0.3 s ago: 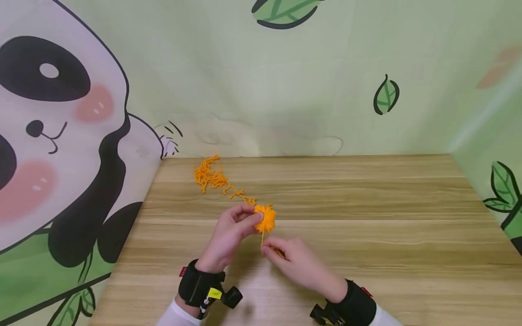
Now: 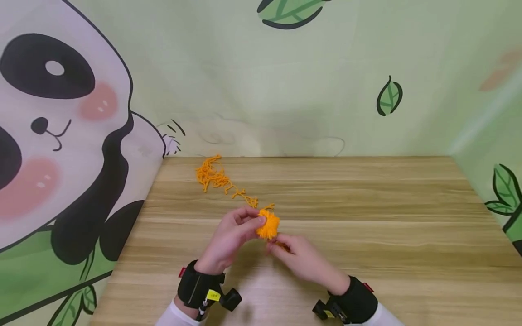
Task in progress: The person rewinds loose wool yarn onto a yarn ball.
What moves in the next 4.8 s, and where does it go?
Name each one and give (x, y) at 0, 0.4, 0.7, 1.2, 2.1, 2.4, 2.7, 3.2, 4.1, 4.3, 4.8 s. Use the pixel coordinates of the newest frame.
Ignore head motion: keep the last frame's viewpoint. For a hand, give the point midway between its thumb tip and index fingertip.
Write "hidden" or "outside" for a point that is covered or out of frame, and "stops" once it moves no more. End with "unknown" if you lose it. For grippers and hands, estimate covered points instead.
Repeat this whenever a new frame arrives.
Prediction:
orange yarn ball: (268, 225) (271, 237) (270, 239) (269, 224) (269, 228) (272, 242) (272, 240) (268, 225) (271, 235) (271, 242) (269, 234)
left hand: (261, 213) (266, 224) (267, 228) (264, 217) (262, 217) (267, 229) (268, 229) (263, 218) (264, 224) (265, 229) (265, 225)
right hand: (264, 242) (272, 232) (276, 221) (263, 237) (267, 239) (272, 228) (273, 220) (265, 231) (269, 235) (272, 225) (269, 223)

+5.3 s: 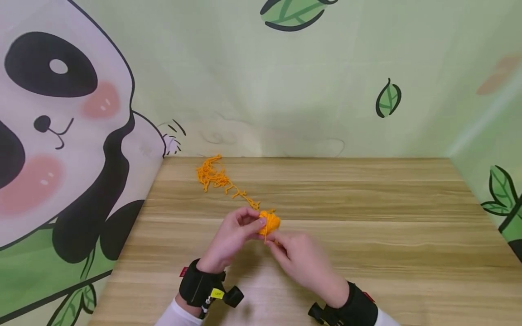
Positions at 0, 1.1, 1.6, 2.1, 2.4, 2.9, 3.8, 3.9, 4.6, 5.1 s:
orange yarn ball: (269, 223) (271, 239) (268, 232) (271, 224) (270, 222) (276, 241) (270, 229) (270, 226) (274, 230) (275, 243)
left hand: (262, 216) (265, 227) (265, 223) (263, 218) (263, 215) (268, 231) (264, 222) (264, 219) (265, 221) (269, 234)
right hand: (262, 238) (271, 227) (269, 224) (265, 234) (264, 242) (276, 237) (267, 231) (266, 234) (269, 242) (276, 226)

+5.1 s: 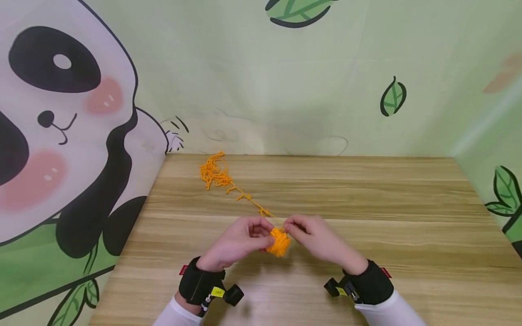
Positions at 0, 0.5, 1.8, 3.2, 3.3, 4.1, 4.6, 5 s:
orange yarn ball: (278, 242) (272, 230) (273, 242) (270, 232) (271, 234) (267, 233) (263, 218) (261, 214)
loose orange yarn: (219, 176) (220, 179) (219, 181) (227, 186) stops
left hand: (272, 232) (266, 222) (268, 231) (263, 221) (264, 224) (263, 223) (258, 210) (254, 205)
right hand: (279, 224) (274, 228) (277, 221) (269, 237) (270, 233) (274, 220) (270, 230) (266, 246)

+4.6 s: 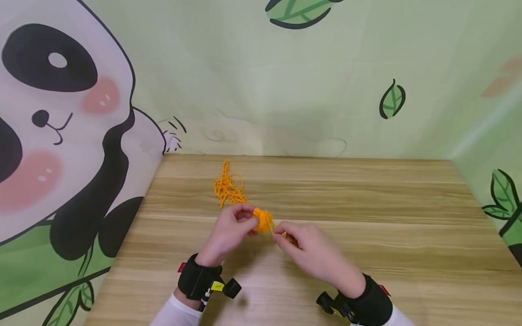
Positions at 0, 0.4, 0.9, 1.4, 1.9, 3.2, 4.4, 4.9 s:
orange yarn ball: (262, 220) (260, 216) (262, 228) (266, 240) (262, 222) (265, 250) (261, 220) (271, 252)
loose orange yarn: (229, 188) (229, 188) (228, 190) (229, 191) (234, 192) (238, 197) (240, 195) (242, 201)
left hand: (256, 212) (253, 207) (257, 217) (260, 230) (256, 214) (269, 237) (256, 214) (268, 241)
right hand: (269, 232) (264, 248) (265, 238) (271, 224) (267, 232) (272, 233) (266, 242) (272, 229)

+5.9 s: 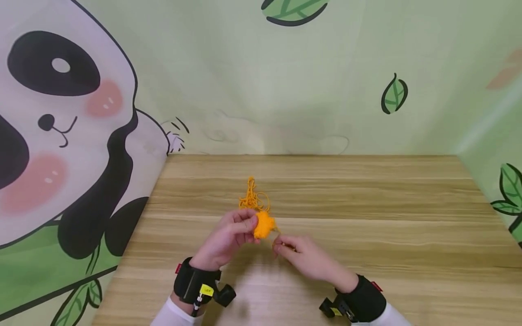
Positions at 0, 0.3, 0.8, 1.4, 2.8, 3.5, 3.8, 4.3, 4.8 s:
orange yarn ball: (263, 225) (268, 243) (267, 245) (263, 218) (259, 219) (264, 235) (265, 246) (268, 228) (271, 240)
loose orange yarn: (252, 201) (254, 206) (255, 209) (257, 203) (259, 205) (258, 206) (259, 209) (263, 208) (264, 210)
left hand: (259, 216) (264, 232) (266, 235) (257, 209) (254, 209) (260, 222) (263, 235) (264, 221) (265, 228)
right hand: (271, 244) (273, 231) (273, 221) (266, 247) (263, 246) (264, 241) (269, 228) (264, 237) (271, 239)

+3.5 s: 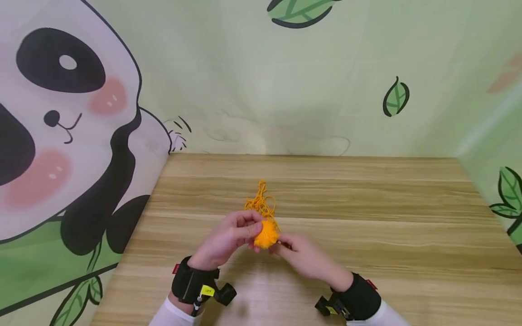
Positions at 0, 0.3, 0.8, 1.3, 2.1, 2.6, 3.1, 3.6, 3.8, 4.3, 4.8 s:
orange yarn ball: (266, 234) (267, 245) (269, 228) (273, 239) (267, 218) (272, 240) (272, 243) (268, 219) (267, 218) (270, 243) (265, 234)
loose orange yarn: (260, 206) (261, 209) (265, 207) (266, 210) (272, 212) (268, 213) (269, 213) (276, 217) (277, 217) (270, 212) (270, 211)
left hand: (263, 221) (265, 234) (265, 221) (267, 228) (261, 212) (266, 228) (269, 233) (263, 208) (263, 207) (271, 227) (267, 226)
right hand: (266, 240) (271, 227) (266, 236) (273, 238) (269, 247) (274, 237) (278, 225) (270, 244) (271, 246) (274, 234) (273, 230)

